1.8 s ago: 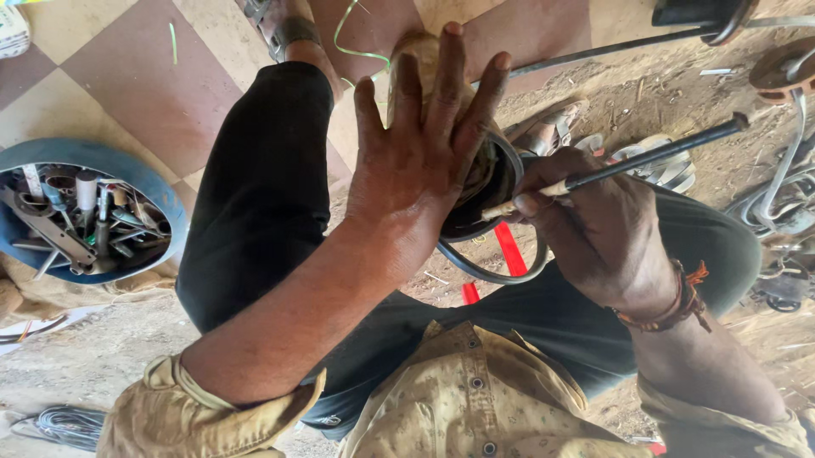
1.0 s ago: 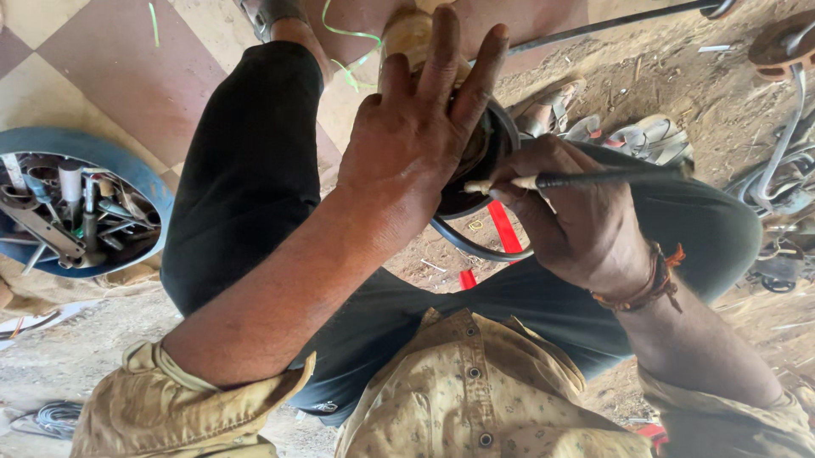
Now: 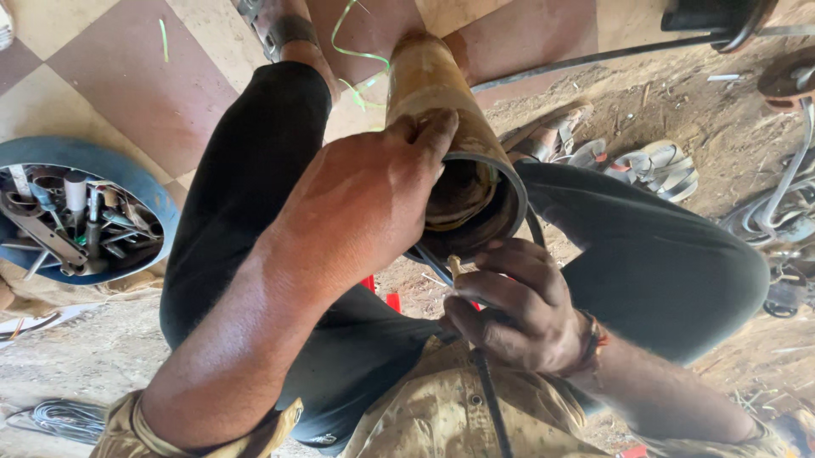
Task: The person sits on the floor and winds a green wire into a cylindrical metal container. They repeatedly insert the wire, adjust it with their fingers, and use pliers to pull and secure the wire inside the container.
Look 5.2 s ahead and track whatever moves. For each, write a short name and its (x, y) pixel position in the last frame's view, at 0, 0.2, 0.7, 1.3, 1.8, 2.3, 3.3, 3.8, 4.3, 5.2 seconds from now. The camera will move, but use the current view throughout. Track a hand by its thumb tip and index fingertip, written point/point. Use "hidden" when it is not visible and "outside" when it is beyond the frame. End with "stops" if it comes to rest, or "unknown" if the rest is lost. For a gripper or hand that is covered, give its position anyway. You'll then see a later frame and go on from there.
cylindrical metal motor housing with black cable: (448, 140) (448, 137) (445, 127) (448, 130) (446, 130) (445, 125) (448, 115) (448, 113) (449, 118) (443, 143)
hook tool with black handle and taped shaft: (476, 350) (479, 329) (470, 309) (480, 316) (476, 314) (486, 301) (457, 298) (454, 294) (458, 288) (477, 298)
left hand: (431, 165)/(447, 110) (431, 169)/(445, 110) (420, 179)/(444, 110) (482, 179)/(470, 112) (484, 188)/(468, 109) (505, 183)/(505, 146) (516, 178)/(510, 153) (514, 179)/(510, 154) (512, 181)/(508, 154) outside
right hand: (441, 336)/(456, 319) (461, 419)/(470, 393) (472, 416)/(501, 379) (491, 411)/(514, 381) (489, 417)/(510, 388) (514, 345)/(519, 365) (450, 385)/(464, 361) (452, 371)/(451, 358) (458, 384)/(477, 357) (447, 378)/(461, 320)

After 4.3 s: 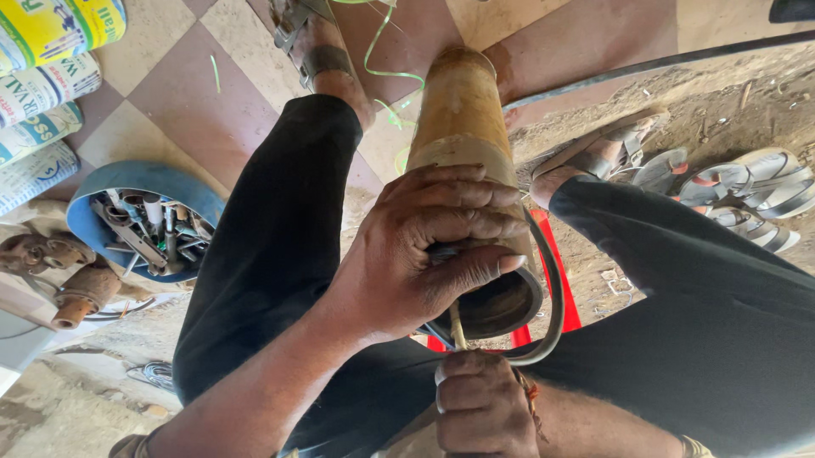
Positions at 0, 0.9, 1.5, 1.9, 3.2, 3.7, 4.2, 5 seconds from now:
cylindrical metal motor housing with black cable: (465, 172) (458, 208) stops
hook tool with black handle and taped shaft: (465, 366) (478, 394) (480, 409) stops
thin green binding wire: (391, 114) (391, 114) (385, 163) (387, 291) (371, 422) (276, 456) (331, 379) (437, 455)
left hand: (519, 269)/(518, 235) (300, 27)/(311, 40) (362, 111)/(356, 117) (386, 361)/(397, 348) (367, 431)/(366, 408) (267, 453)/(265, 435) (237, 440)/(233, 422) (438, 385)/(443, 373)
right hand: outside/(483, 442) outside/(462, 410) (664, 369)/(647, 343) (430, 386)/(414, 344) (401, 442)/(390, 420) (439, 364)/(428, 346) (470, 320)/(465, 308) outside

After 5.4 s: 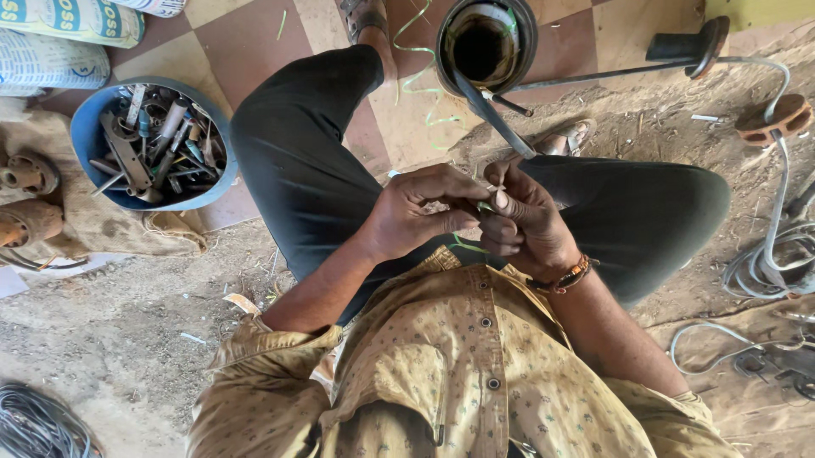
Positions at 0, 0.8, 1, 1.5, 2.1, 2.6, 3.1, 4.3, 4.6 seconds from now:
thin green binding wire: (481, 210) (489, 195) (497, 183) (542, 172) (575, 168) (584, 69) (552, 82) (526, 83) (525, 72)
left hand: (468, 217)/(477, 191) (474, 199)/(475, 190) (477, 188)/(483, 183) (493, 179)/(498, 178) (498, 185)/(503, 187) (488, 176)/(489, 166) (489, 163)/(476, 137) (503, 152)/(520, 113) (505, 149)/(521, 119)
right hand: (505, 193)/(498, 182) (500, 205)/(503, 192) (518, 191)/(523, 177) (507, 214)/(513, 172) (550, 211)/(537, 179) (559, 130)/(540, 88) (491, 129)/(489, 113) (492, 134)/(497, 134) (476, 114)/(476, 122)

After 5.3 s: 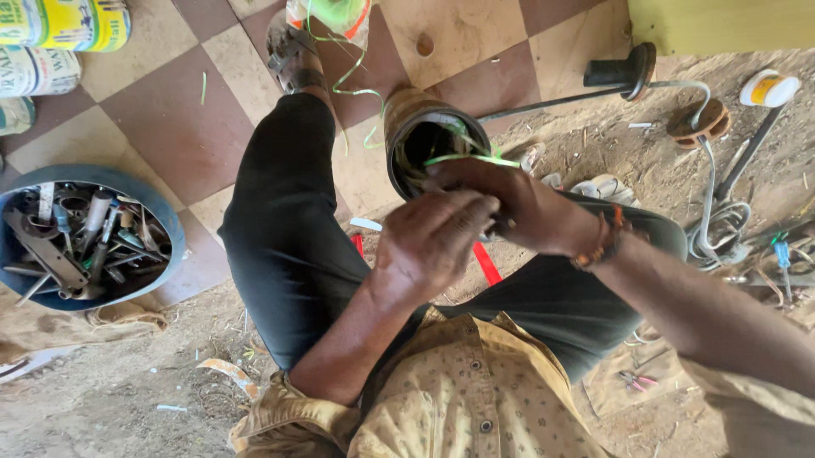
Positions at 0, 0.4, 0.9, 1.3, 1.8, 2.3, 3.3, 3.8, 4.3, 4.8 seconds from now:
hook tool with black handle and taped shaft: (490, 225) (740, 211) (752, 259) (651, 224) (544, 212) (514, 224) (478, 254) (472, 248) (464, 247) (463, 252)
left hand: (493, 225)/(501, 203) (455, 171)/(448, 149) (451, 252)/(455, 219) (455, 289)/(431, 276) (461, 285)/(427, 274) (460, 291)/(441, 273) (479, 250)/(478, 242) (467, 264)/(469, 259) (471, 221)/(442, 220) (480, 241)/(455, 246)
right hand: (476, 218)/(451, 182) (640, 224)/(602, 200) (644, 247)/(637, 226) (575, 236)/(587, 209) (487, 218)/(501, 194) (463, 219)/(475, 203) (459, 241)/(448, 216) (461, 238)/(452, 217) (457, 236)/(447, 213) (469, 252)/(455, 226)

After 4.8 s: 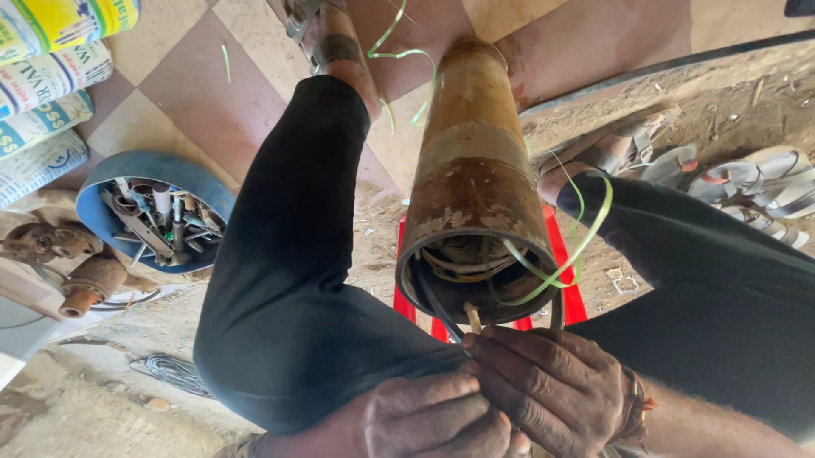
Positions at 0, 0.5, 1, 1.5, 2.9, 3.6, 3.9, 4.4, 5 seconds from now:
cylindrical metal motor housing with black cable: (476, 184) (476, 184) (476, 184) (476, 184) (476, 184) (476, 184) (476, 184) (476, 184) (486, 200)
hook tool with black handle and taped shaft: (497, 388) (577, 364) (573, 377) (541, 416) (485, 362) (484, 368) (496, 381) (550, 392) (613, 378)
left hand: (532, 342)/(497, 339) (394, 376)/(381, 356) (374, 349)/(372, 334) (388, 362)/(380, 340) (524, 325)/(475, 322) (515, 323)/(480, 322) (523, 335)/(513, 317) (421, 343)/(417, 333) (470, 212)/(461, 159)
right hand: (502, 403)/(487, 359) (513, 322)/(520, 310) (497, 331)/(515, 330) (493, 342)/(502, 341) (493, 386)/(468, 346) (488, 392)/(471, 352) (505, 401)/(484, 355) (526, 339)/(519, 341) (554, 337)/(557, 346)

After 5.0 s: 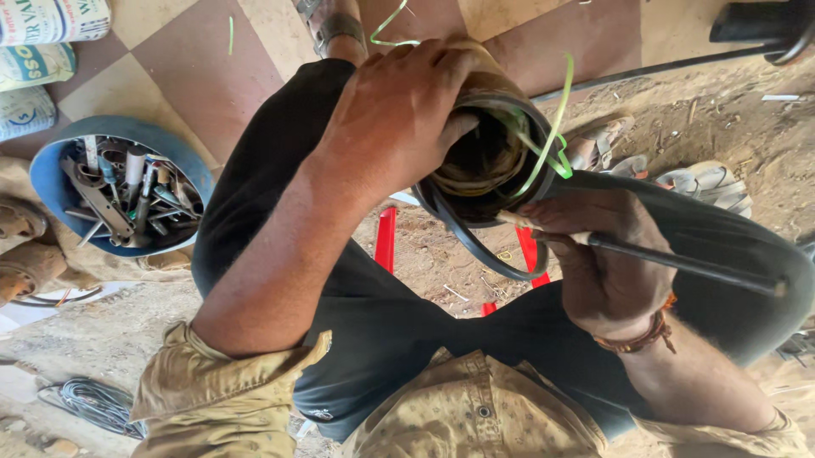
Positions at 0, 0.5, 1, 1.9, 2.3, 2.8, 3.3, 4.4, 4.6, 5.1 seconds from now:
cylindrical metal motor housing with black cable: (481, 137) (481, 132) (481, 127) (482, 118) (475, 120) (478, 115) (477, 125) (478, 129) (481, 127) (474, 131)
hook tool with black handle and taped shaft: (605, 243) (521, 304) (496, 288) (497, 265) (485, 253) (479, 255) (489, 275) (494, 269) stops
thin green binding wire: (549, 146) (549, 146) (549, 146) (549, 146) (549, 146) (549, 146) (549, 146) (558, 172) stops
left hand: (475, 121)/(473, 58) (504, 122)/(497, 77) (520, 133)/(499, 72) (521, 116)/(503, 74) (515, 113)/(505, 79) (510, 105)/(507, 77) (517, 89)/(504, 37) (447, 129)/(455, 89) (459, 132)/(472, 96) (466, 181)/(504, 155)
right hand: (551, 220)/(555, 218) (491, 269)/(496, 257) (474, 275)/(481, 261) (523, 313)/(526, 322) (481, 328)/(502, 309) (432, 348)/(468, 306) (444, 349)/(464, 297) (568, 178)/(568, 167) (576, 182)/(579, 165) (558, 206)/(549, 193)

